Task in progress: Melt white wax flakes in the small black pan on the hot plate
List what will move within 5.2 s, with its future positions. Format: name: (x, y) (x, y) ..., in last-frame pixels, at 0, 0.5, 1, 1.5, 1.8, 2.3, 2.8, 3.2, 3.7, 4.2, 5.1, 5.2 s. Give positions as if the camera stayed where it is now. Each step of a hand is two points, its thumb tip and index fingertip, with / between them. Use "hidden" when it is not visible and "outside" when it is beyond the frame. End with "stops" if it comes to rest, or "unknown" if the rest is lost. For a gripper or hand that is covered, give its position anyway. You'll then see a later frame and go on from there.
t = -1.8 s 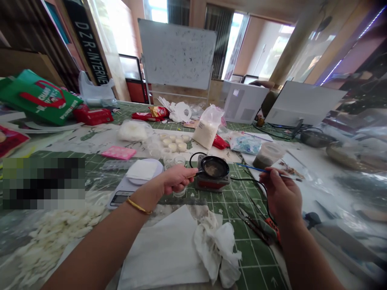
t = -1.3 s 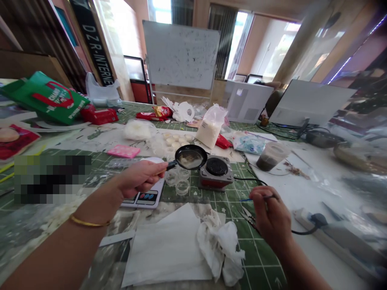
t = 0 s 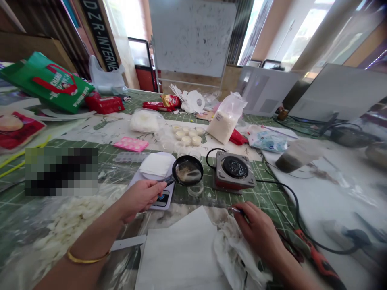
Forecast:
small black pan with wooden handle: (187, 171) (189, 173) (192, 172) (196, 175) (198, 177) (198, 181) (198, 183) stops
thin blue stirring tool: (239, 211) (239, 214) (239, 216) (240, 217) (239, 209) (244, 199) (247, 200) (246, 204) (246, 210) stops
crumpled white tissue: (247, 262) (247, 262) (247, 262) (247, 262) (247, 262) (247, 262) (247, 262) (247, 262) (247, 262) (244, 257) (232, 225) (229, 226)
left hand: (169, 182)/(159, 194) (169, 186)/(160, 198) (171, 192)/(163, 200) (171, 198)/(163, 199) (172, 199)/(165, 199) (172, 202)/(167, 199) (172, 202)/(165, 201) (172, 202)/(164, 204) (171, 202)/(164, 203) (170, 201)/(163, 203) stops
right hand: (237, 212)/(232, 209) (237, 213)/(233, 210) (238, 214)/(233, 211) (241, 214)/(235, 212) (241, 213)/(239, 202) (251, 207)/(249, 196) (256, 207)/(251, 197) (256, 210)/(250, 201) (248, 233)/(244, 230) (260, 271)/(239, 258) (247, 238)/(238, 234) (243, 245)/(232, 237)

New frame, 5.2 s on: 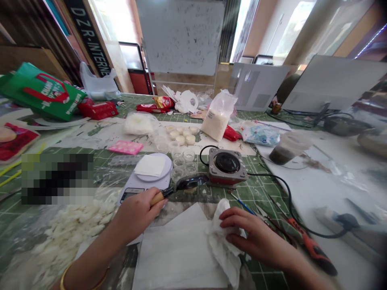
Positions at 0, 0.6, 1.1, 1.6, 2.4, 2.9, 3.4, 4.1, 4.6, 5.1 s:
small black pan with wooden handle: (191, 182) (191, 183) (191, 182) (174, 151) (217, 162) (211, 158) (211, 170) (196, 169) (200, 169) (202, 172)
crumpled white tissue: (224, 220) (225, 219) (224, 218) (241, 205) (207, 178) (203, 174) (199, 188) (218, 175) (214, 166) (213, 162)
left hand: (164, 200)/(156, 204) (163, 201)/(156, 203) (164, 199)/(156, 204) (159, 191)/(154, 206) (216, 224)/(205, 241) (217, 222)/(200, 235) (214, 238)/(204, 240) (198, 234)/(190, 242) (203, 227)/(193, 235) (202, 238)/(192, 241)
right hand: (234, 235)/(223, 229) (233, 227)/(223, 219) (230, 225)/(225, 223) (256, 194)/(252, 192) (221, 219)/(211, 187) (202, 237)/(193, 190) (230, 185)/(211, 168) (224, 230)/(216, 183) (229, 200)/(222, 164) (217, 200)/(213, 165)

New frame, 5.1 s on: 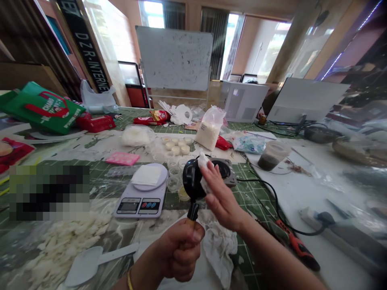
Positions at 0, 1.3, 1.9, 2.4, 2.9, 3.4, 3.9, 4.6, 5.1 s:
small black pan with wooden handle: (195, 178) (207, 190) (167, 171) (171, 171) (168, 172) (169, 173) (169, 173) (171, 173) (172, 174)
crumpled white tissue: (204, 168) (213, 221) (215, 157) (221, 167) (219, 154) (216, 168) (215, 171) (210, 165) (217, 172)
left hand: (195, 237)/(187, 241) (202, 235)/(193, 240) (193, 206)/(184, 221) (195, 208)/(184, 223) (194, 207)/(185, 222) (195, 208)/(186, 224) stops
right hand: (208, 201)/(203, 171) (221, 198)/(202, 188) (224, 169)/(216, 159) (218, 170)/(216, 169) (224, 149)/(223, 145) (221, 172)/(218, 171) (220, 170)/(217, 173) (214, 165)/(212, 166) (218, 173)/(216, 175)

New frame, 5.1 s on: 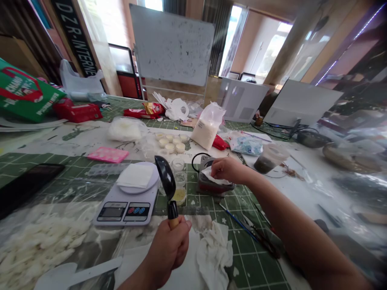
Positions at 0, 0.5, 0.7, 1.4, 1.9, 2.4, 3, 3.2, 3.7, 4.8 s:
crumpled white tissue: (215, 176) (218, 167) (212, 175) (228, 176) (226, 155) (228, 172) (229, 182) (226, 185) (202, 183) (234, 163)
right hand: (216, 176)/(214, 178) (218, 163)/(211, 161) (215, 174)/(209, 175) (225, 172)/(222, 173) (226, 154)/(221, 150) (230, 173)/(227, 175) (231, 180)/(225, 183) (227, 185)/(223, 191) (207, 186)/(205, 188) (237, 169)/(229, 164)

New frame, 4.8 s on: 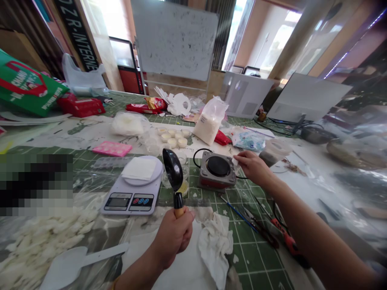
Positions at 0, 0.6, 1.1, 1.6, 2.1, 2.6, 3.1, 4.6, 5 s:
small black pan with wooden handle: (172, 169) (175, 170) (176, 167) (187, 176) (192, 181) (198, 186) (224, 168) stops
crumpled white tissue: (236, 158) (234, 166) (235, 171) (233, 187) (207, 210) (215, 193) (251, 205) (228, 220) (222, 222)
left hand: (196, 212)/(185, 229) (197, 214)/(186, 228) (194, 207)/(183, 219) (183, 246)/(171, 248) (191, 264)/(181, 264) (203, 267)/(191, 268) (206, 221)/(196, 227) (190, 155)/(203, 173) (212, 177)/(209, 186)
right hand: (238, 163)/(230, 159) (238, 175)/(228, 165) (241, 175)/(230, 172) (243, 183)/(233, 163) (212, 217)/(192, 209) (215, 195)/(215, 182) (264, 206)/(259, 189) (241, 226)/(227, 225) (232, 226)/(218, 225)

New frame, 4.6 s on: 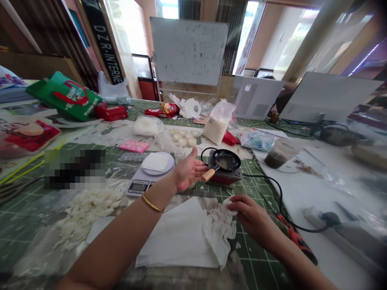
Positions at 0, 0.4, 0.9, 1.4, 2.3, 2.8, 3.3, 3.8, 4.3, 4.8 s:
small black pan with wooden handle: (226, 160) (226, 160) (158, 156) (154, 162) stops
crumpled white tissue: (229, 205) (224, 206) (222, 199) (175, 222) (170, 204) stops
white plastic scoop: (98, 227) (98, 227) (98, 227) (98, 227) (97, 233) (124, 208) (102, 209) (93, 214) (83, 205) (127, 168)
scoopful of white wax flakes: hidden hidden hidden hidden hidden hidden hidden (92, 209) (84, 198) (127, 165)
left hand: (196, 147)/(208, 165) (214, 166)/(212, 174) (142, 169)/(139, 181) (140, 171)/(141, 185) (85, 186)/(84, 197) (98, 189)/(96, 188) (103, 190)/(98, 200) (99, 189)/(103, 196) (77, 176)/(91, 184) (128, 140)/(133, 151)
right hand: (241, 212)/(228, 210) (233, 212)/(220, 210) (232, 207)/(221, 203) (194, 221)/(174, 221) (131, 228)/(132, 227) (149, 203)/(149, 211) (129, 209)/(123, 215) (113, 217)/(114, 220) (107, 209)/(114, 211) (150, 171)/(151, 175)

